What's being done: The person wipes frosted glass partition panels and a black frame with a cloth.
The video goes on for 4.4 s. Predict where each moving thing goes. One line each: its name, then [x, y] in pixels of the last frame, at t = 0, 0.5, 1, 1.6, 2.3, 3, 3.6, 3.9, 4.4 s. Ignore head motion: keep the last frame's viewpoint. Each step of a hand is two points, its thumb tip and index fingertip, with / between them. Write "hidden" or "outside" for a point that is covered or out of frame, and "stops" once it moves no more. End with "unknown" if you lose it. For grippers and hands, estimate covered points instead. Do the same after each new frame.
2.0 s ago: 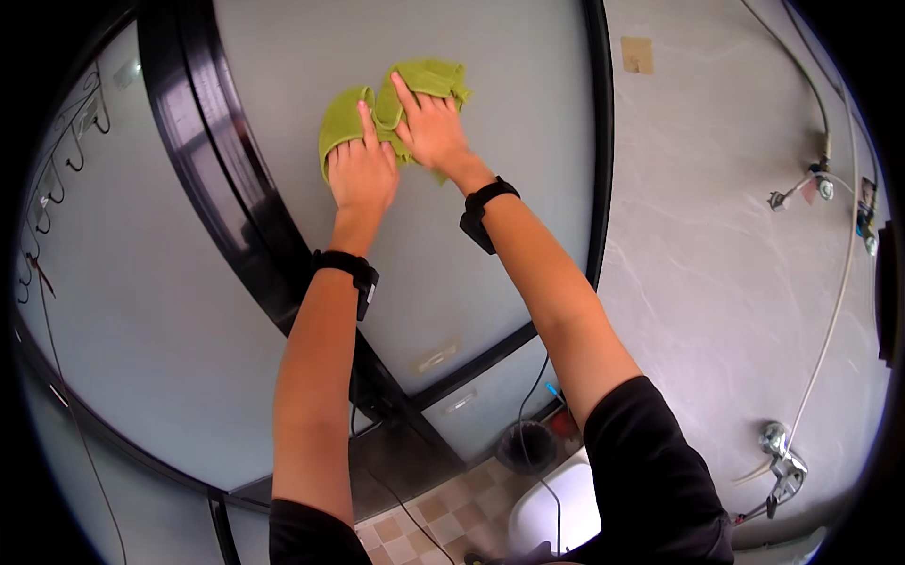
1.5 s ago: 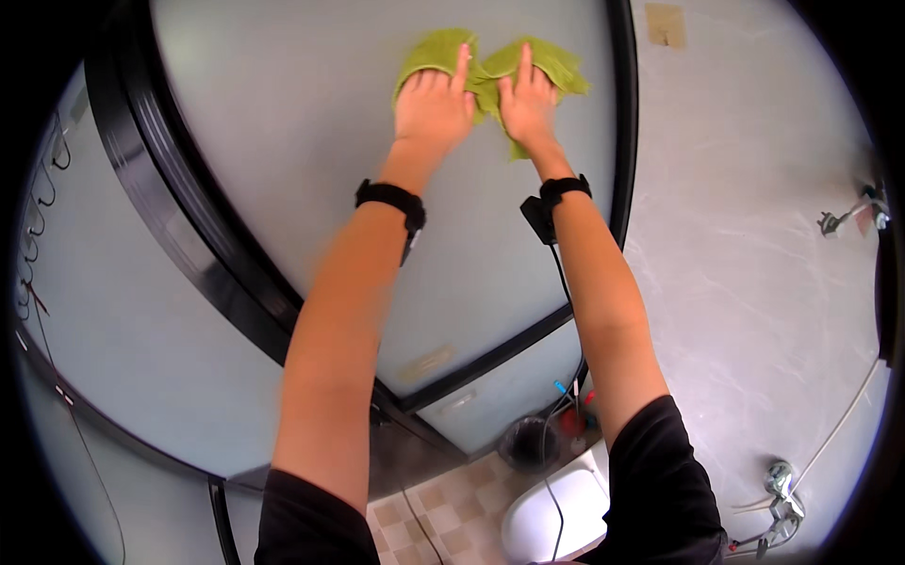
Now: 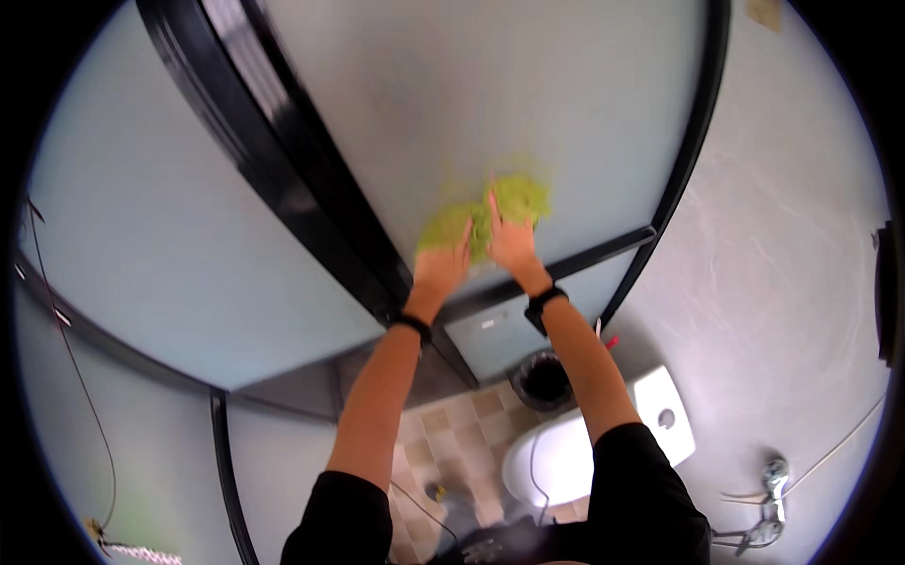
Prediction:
green cleaning cloth: [481, 219] [495, 18] [603, 81] [531, 179] [476, 258] [491, 323] [426, 337] [427, 343] [435, 346]
left hand: [469, 245]/[467, 211] [490, 41]/outside [586, 109]/[588, 71] [510, 202]/[519, 168] [470, 279]/[466, 250] [457, 363]/[462, 334] [400, 311]/[390, 313] [403, 309]/[400, 305] [409, 314]/[410, 311]
right hand: [488, 230]/[486, 187] [507, 41]/outside [595, 91]/[627, 73] [522, 193]/[562, 161] [482, 272]/[478, 239] [525, 328]/[517, 305] [454, 356]/[457, 347] [458, 359]/[462, 352] [463, 374]/[466, 366]

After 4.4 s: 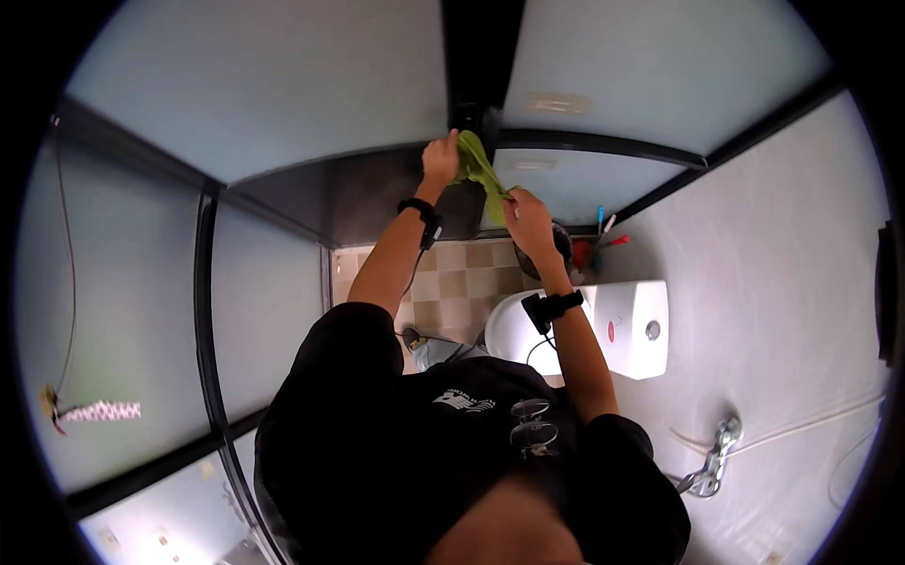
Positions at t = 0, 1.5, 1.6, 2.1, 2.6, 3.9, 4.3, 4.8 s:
green cleaning cloth: [477, 167] [470, 174] [468, 175] [469, 168] [435, 162] [443, 130] [397, 138] [261, 168]
left hand: [455, 132]/[453, 130] [462, 127]/[459, 129] [460, 127]/[457, 129] [457, 118]/[454, 139] [402, 166]/[398, 147] [425, 135]/[414, 112] [374, 146]/[364, 128] [257, 173]/[234, 165]
right hand: [505, 199]/[508, 193] [475, 214]/[480, 202] [473, 212]/[477, 199] [477, 192]/[485, 171] [477, 170]/[502, 153] [473, 122]/[502, 118] [413, 130]/[429, 120] [276, 166]/[261, 152]

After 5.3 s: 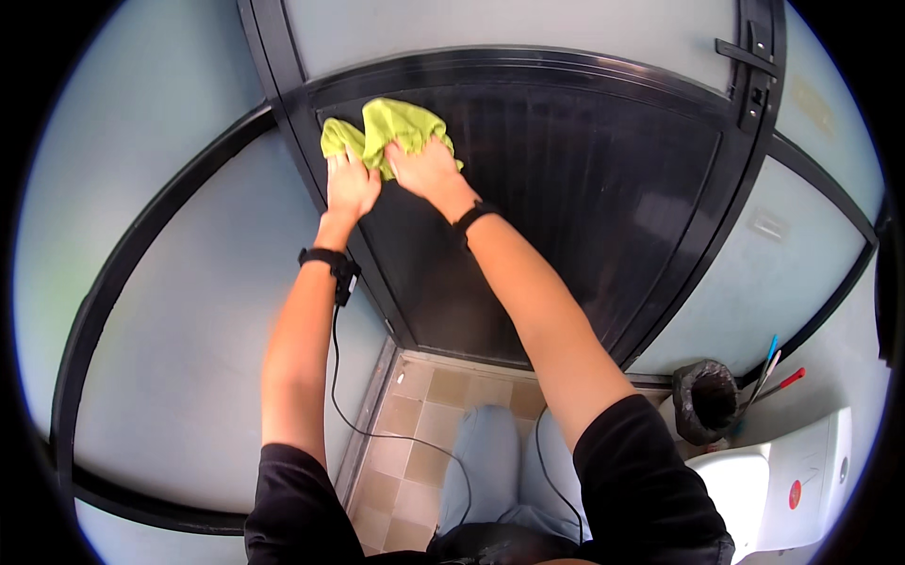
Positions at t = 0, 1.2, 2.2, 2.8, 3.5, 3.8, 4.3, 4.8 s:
green cleaning cloth: [385, 131] [648, 200] [674, 128] [673, 146] [641, 219] [617, 256] [595, 133] [595, 145]
left hand: [370, 163]/[343, 139] [624, 199]/[633, 151] [650, 108]/[656, 67] [654, 152]/[654, 114] [619, 237]/[637, 207] [592, 274]/[612, 243] [583, 126]/[585, 96] [578, 151]/[578, 117]
right hand: [384, 150]/[384, 141] [663, 200]/[688, 165] [708, 129]/[747, 117] [690, 140]/[729, 125] [632, 220]/[659, 193] [623, 265]/[636, 232] [603, 134]/[627, 100] [597, 151]/[616, 113]

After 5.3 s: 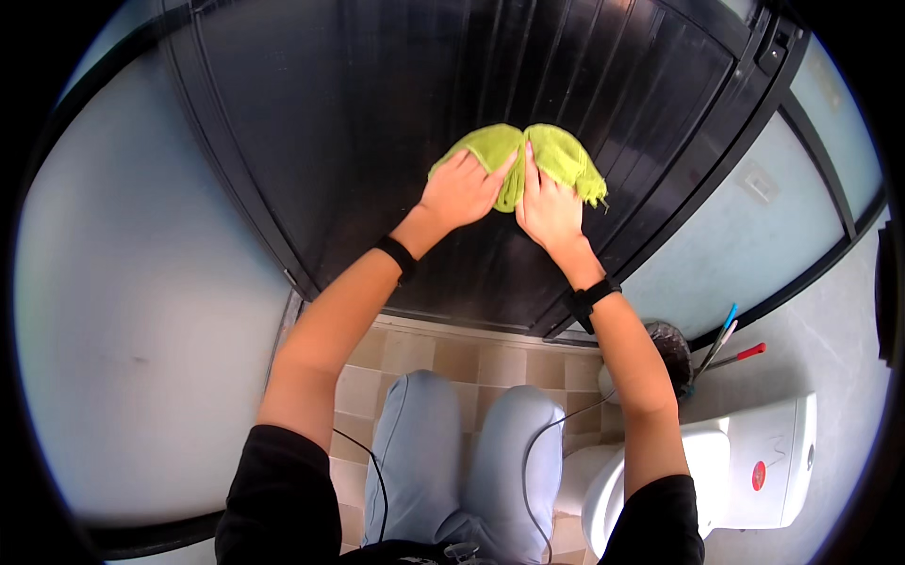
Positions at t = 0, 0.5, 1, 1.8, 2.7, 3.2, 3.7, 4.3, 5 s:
green cleaning cloth: [518, 158] [467, 81] [404, 84] [320, 27] [323, 212] [376, 62] [418, 90] [490, 171] [582, 138]
left hand: [500, 178]/[516, 147] [446, 83]/[433, 35] [393, 101]/[381, 55] [313, 49]/[288, 9] [326, 237]/[314, 214] [352, 80]/[342, 47] [407, 111]/[398, 75] [452, 197]/[462, 164] [552, 155]/[574, 119]
right hand: [525, 186]/[527, 139] [486, 103]/[493, 45] [421, 115]/[411, 63] [333, 41]/[331, 4] [339, 225]/[329, 210] [390, 74]/[381, 42] [429, 112]/[422, 74] [506, 189]/[510, 171] [584, 171]/[588, 135]

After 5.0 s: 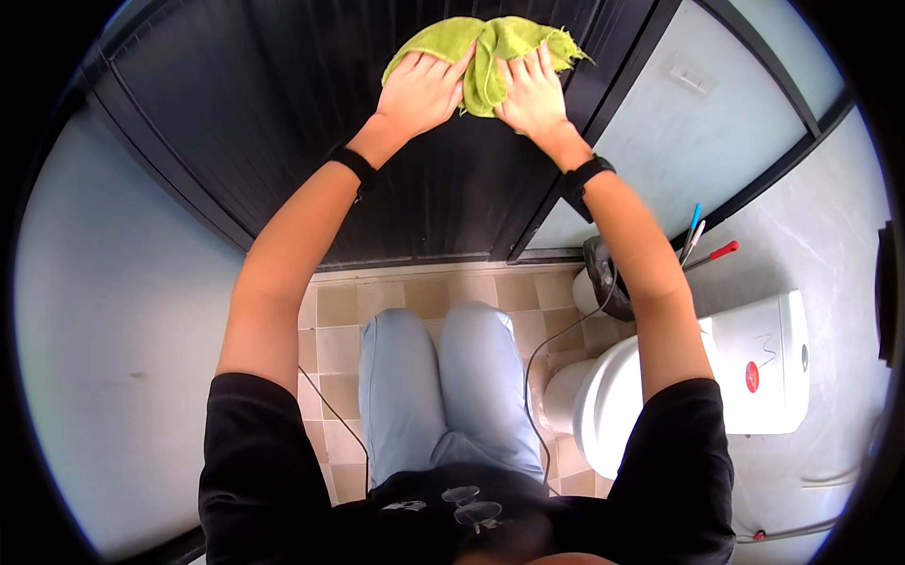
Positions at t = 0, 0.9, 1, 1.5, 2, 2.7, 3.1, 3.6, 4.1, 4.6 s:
green cleaning cloth: [485, 59] [612, 10] [603, 24] [542, 151] [520, 180] [675, 13] [639, 69] [753, 128] hidden hidden
black-framed door with frosted glass: [353, 28] [353, 28] [353, 28] [353, 28] [353, 28] outside outside hidden hidden hidden
left hand: [458, 81]/[471, 43] [590, 14]/outside [585, 35]/[586, 9] [518, 182]/[521, 160] [507, 168]/[522, 157] outside outside/[566, 1] [643, 14]/[609, 34] unknown
right hand: [497, 90]/[492, 56] [617, 15]/outside [609, 37]/[639, 7] [550, 165]/[572, 129] [526, 194]/[524, 156] [752, 110]/[735, 66] [719, 141]/[703, 112] [750, 87]/[741, 57] [833, 291]/[834, 214] unknown

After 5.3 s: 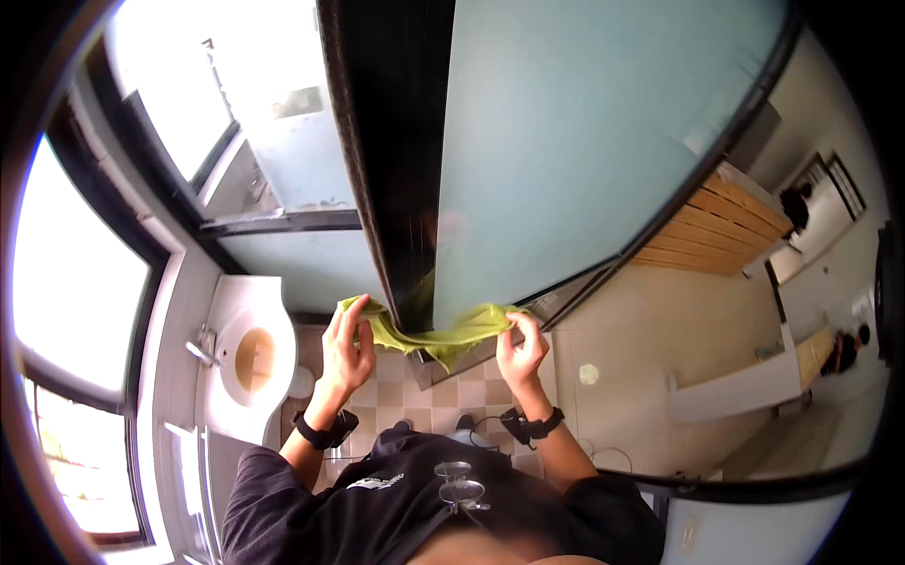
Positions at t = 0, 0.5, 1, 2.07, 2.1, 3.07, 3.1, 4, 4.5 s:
green cleaning cloth: [436, 339] [467, 225] [503, 127] [504, 120] [502, 143] [456, 277] [458, 280] [473, 294] [494, 295]
black-framed door with frosted glass: [544, 254] [544, 254] [544, 254] [544, 254] [544, 254] [518, 229] [517, 227] [489, 230] [467, 236]
left hand: [362, 322]/[367, 292] [396, 270]/[388, 223] unknown
right hand: [506, 321]/[511, 311] [527, 209]/[566, 181] [533, 38]/[584, 8] [546, 96]/[569, 64] [537, 110]/[558, 79] [480, 279]/[475, 272] [481, 280]/[475, 272] [499, 278]/[472, 266] [515, 269]/[488, 267]

